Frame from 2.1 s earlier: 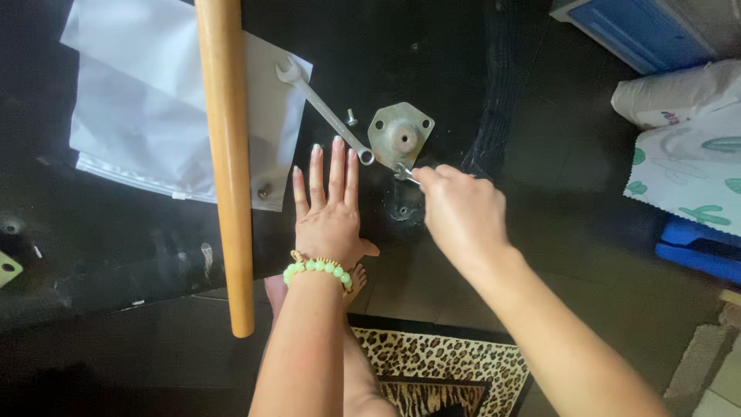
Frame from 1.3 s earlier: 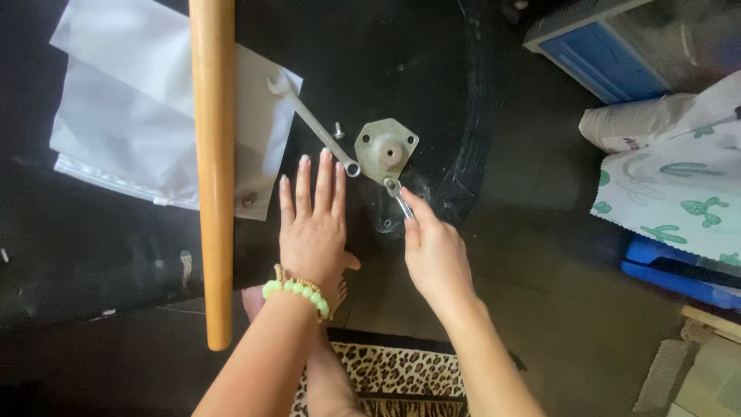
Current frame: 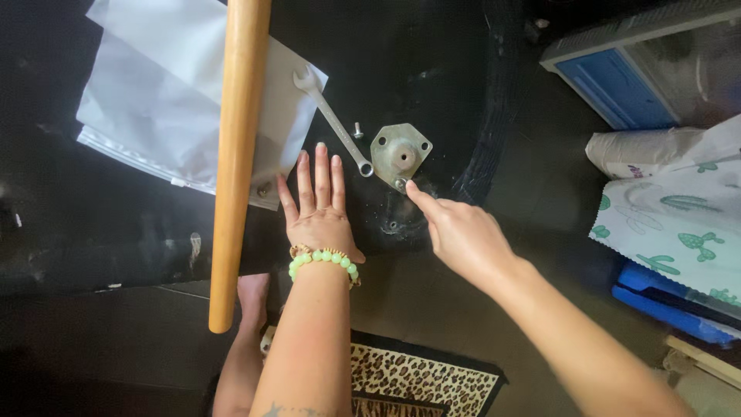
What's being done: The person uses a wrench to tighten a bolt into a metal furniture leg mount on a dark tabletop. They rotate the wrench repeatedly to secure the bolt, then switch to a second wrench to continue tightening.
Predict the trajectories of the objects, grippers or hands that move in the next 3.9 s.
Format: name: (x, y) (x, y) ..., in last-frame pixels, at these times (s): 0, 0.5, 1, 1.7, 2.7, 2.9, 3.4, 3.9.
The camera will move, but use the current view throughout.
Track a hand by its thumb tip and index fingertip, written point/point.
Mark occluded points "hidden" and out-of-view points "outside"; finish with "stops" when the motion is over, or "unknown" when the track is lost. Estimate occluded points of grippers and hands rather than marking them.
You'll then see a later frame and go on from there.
left hand: (363, 264)/(331, 155) (359, 263)/(330, 154) (326, 206)/(332, 143) (329, 222)/(326, 155) (322, 212)/(330, 157) stops
right hand: (431, 220)/(410, 184) (459, 196)/(406, 178) (423, 207)/(411, 192) (421, 204)/(414, 190) (413, 203)/(408, 189) (418, 199)/(411, 187) (419, 198)/(409, 186) (422, 210)/(412, 190)

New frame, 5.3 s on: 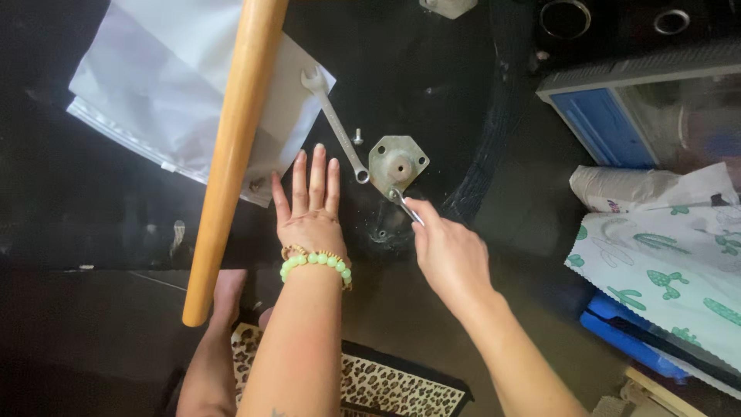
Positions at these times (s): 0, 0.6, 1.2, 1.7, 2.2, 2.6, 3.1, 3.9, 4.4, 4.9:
dark steel open-ended wrench: (417, 219) (410, 205) (393, 155) (378, 108) stops
light silver combination wrench: (337, 126) (337, 126) (337, 126) (337, 126) (342, 111) (413, 189) (394, 238) (411, 227) (431, 197) (438, 175)
right hand: (415, 226)/(410, 203) (430, 228)/(409, 199) (425, 191)/(413, 188) (376, 133)/(383, 109) (341, 141)/(352, 118) (408, 208)/(397, 199) (391, 255)/(399, 227) (414, 242)/(413, 220) (457, 207)/(433, 196) (457, 182)/(443, 176)

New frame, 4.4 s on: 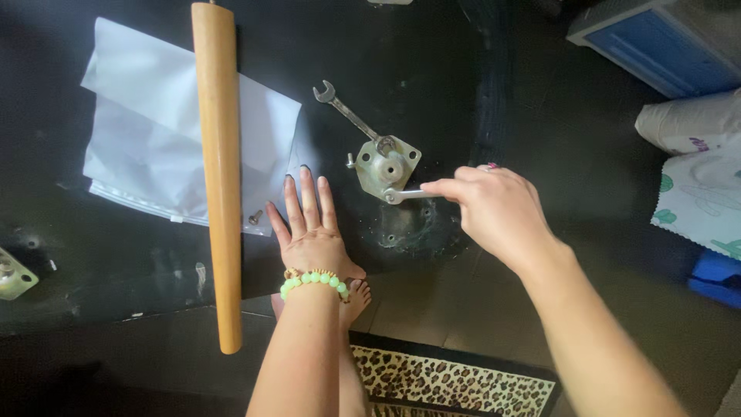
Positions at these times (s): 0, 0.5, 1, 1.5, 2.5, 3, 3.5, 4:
light silver combination wrench: (431, 193) (416, 175) (422, 245) (419, 217) (401, 213) (400, 206) (413, 191) (414, 193)
right hand: (460, 197)/(433, 191) (439, 175)/(424, 173) (431, 255)/(424, 224) (439, 230)/(433, 217) (442, 228)/(437, 219) (437, 224)/(432, 220) (449, 197)/(445, 194) (409, 217)/(426, 218)

